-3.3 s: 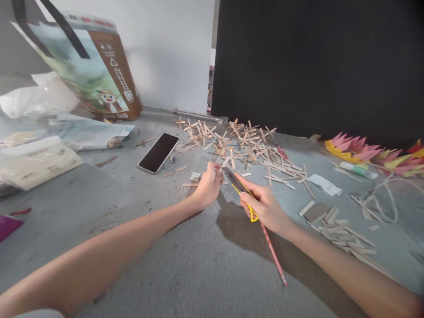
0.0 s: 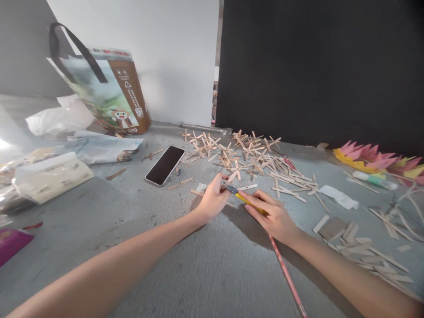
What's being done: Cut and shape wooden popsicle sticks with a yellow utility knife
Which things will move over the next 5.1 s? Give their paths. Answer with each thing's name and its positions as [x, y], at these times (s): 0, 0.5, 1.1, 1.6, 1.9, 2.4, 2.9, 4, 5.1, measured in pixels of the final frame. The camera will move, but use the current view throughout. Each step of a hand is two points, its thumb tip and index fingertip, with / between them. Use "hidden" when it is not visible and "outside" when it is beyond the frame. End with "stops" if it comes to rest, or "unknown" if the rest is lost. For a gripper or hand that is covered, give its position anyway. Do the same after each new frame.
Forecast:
yellow and black utility knife: [244, 199] [254, 191] [255, 192] [254, 192] [255, 193] [258, 190] [255, 193] [251, 199] [250, 201]
right hand: [249, 207]/[239, 191] [257, 196]/[250, 181] [256, 196]/[249, 182] [256, 197]/[248, 183] [256, 197]/[249, 183] [262, 196]/[252, 187] [256, 201]/[249, 185] [254, 205]/[246, 188] [252, 198]/[244, 185]

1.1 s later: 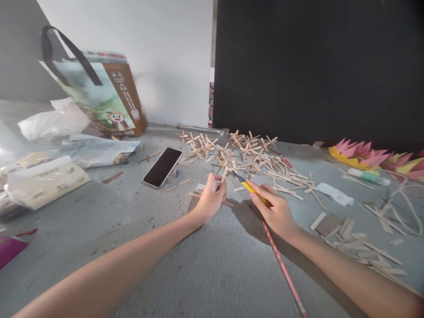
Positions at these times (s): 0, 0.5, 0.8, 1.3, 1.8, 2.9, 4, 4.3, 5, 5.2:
yellow and black utility knife: [252, 191] [252, 191] [252, 192] [255, 190] [253, 192] [248, 198] stops
left hand: [229, 180]/[223, 183] [225, 176]/[228, 185] [229, 180]/[225, 182] [226, 178]/[222, 189] [226, 179]/[228, 189] stops
right hand: [254, 195]/[247, 181] [254, 196]/[246, 182] [254, 196]/[246, 182] [259, 195]/[250, 187] [254, 200]/[247, 185] [252, 204]/[244, 187] [249, 197]/[242, 185] [253, 196]/[246, 182] stops

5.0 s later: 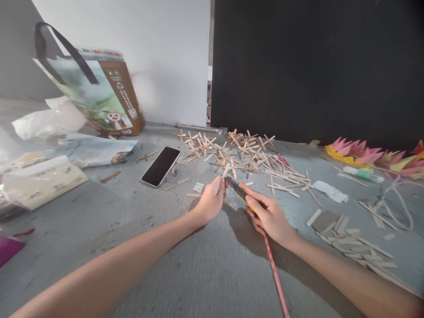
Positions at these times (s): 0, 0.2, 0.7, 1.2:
wooden popsicle stick: [225, 173] [226, 174] [214, 165] hidden
left hand: [224, 178]/[225, 190] [225, 179]/[226, 190] [222, 174]/[216, 182] unknown
right hand: [248, 196]/[240, 184] [251, 196]/[242, 183] [253, 193]/[246, 193] [251, 196]/[244, 197]

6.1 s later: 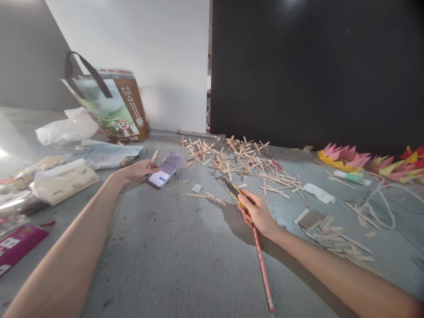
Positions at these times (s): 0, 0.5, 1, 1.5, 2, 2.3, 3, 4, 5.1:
wooden popsicle stick: [154, 157] [156, 158] [159, 151] [165, 149] [166, 149] [165, 148] [164, 148] [164, 147] [168, 148]
left hand: [163, 171]/[158, 171] [165, 176]/[155, 169] [174, 168]/[165, 161] [178, 172]/[168, 158] [183, 167]/[170, 158] stops

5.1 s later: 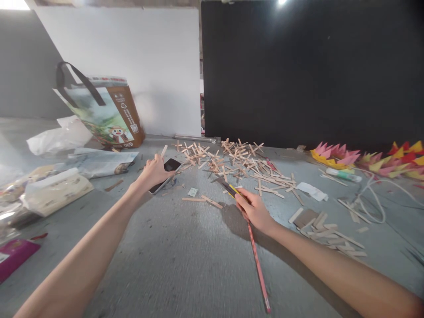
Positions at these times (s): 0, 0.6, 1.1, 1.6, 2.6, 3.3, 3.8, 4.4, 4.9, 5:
yellow and black utility knife: [235, 193] [233, 193] [235, 192] [246, 188] [239, 191] [237, 194] [239, 197] [253, 187] [249, 186] [248, 185]
wooden popsicle stick: [163, 154] [162, 156] [163, 151] [213, 174] [221, 176] [220, 177] [220, 177] [232, 189] [230, 189] [230, 185]
left hand: [176, 172]/[166, 162] [175, 176]/[165, 165] [179, 168]/[168, 163] [219, 177]/[221, 184] [224, 187]/[224, 179] [221, 189]/[222, 178] [223, 190]/[223, 179] [228, 191]/[220, 202] [231, 194]/[229, 206] [227, 187]/[228, 200]
right hand: [236, 194]/[234, 200] [235, 195]/[234, 202] [237, 194]/[233, 199] [247, 191]/[244, 180] [242, 197]/[234, 184] [241, 194]/[233, 184] [241, 194]/[232, 186] [242, 192]/[241, 186] [241, 190]/[243, 192] [244, 188]/[244, 185]

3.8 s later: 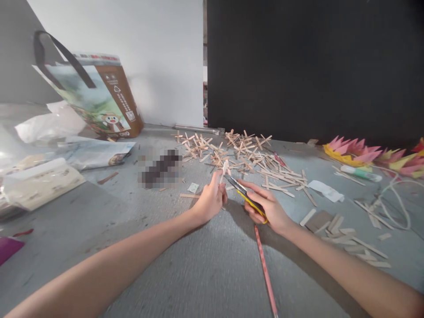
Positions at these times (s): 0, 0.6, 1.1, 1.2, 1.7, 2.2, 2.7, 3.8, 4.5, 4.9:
yellow and black utility knife: [246, 195] [262, 185] [257, 184] [257, 182] [249, 190] [248, 191] [247, 192] [243, 197] [242, 202] [244, 196]
wooden popsicle stick: [224, 172] [238, 187] [236, 187] [235, 182] [225, 173] [229, 175] [229, 176] [227, 177] [225, 175] [224, 174]
left hand: [227, 187]/[227, 175] [233, 188]/[224, 200] [237, 192]/[233, 206] [232, 185]/[233, 199] [226, 180]/[231, 185] [226, 182]/[230, 189] [224, 187]/[227, 189] [223, 185]/[223, 192] [225, 181]/[222, 193] [224, 179]/[223, 191]
right hand: [248, 192]/[237, 183] [249, 191]/[248, 184] [249, 188]/[250, 190] [252, 186]/[251, 183] [250, 193]/[244, 185] [250, 196]/[241, 181] [250, 197]/[242, 182] [245, 195]/[238, 182] [242, 198]/[234, 183] [245, 198]/[239, 182]

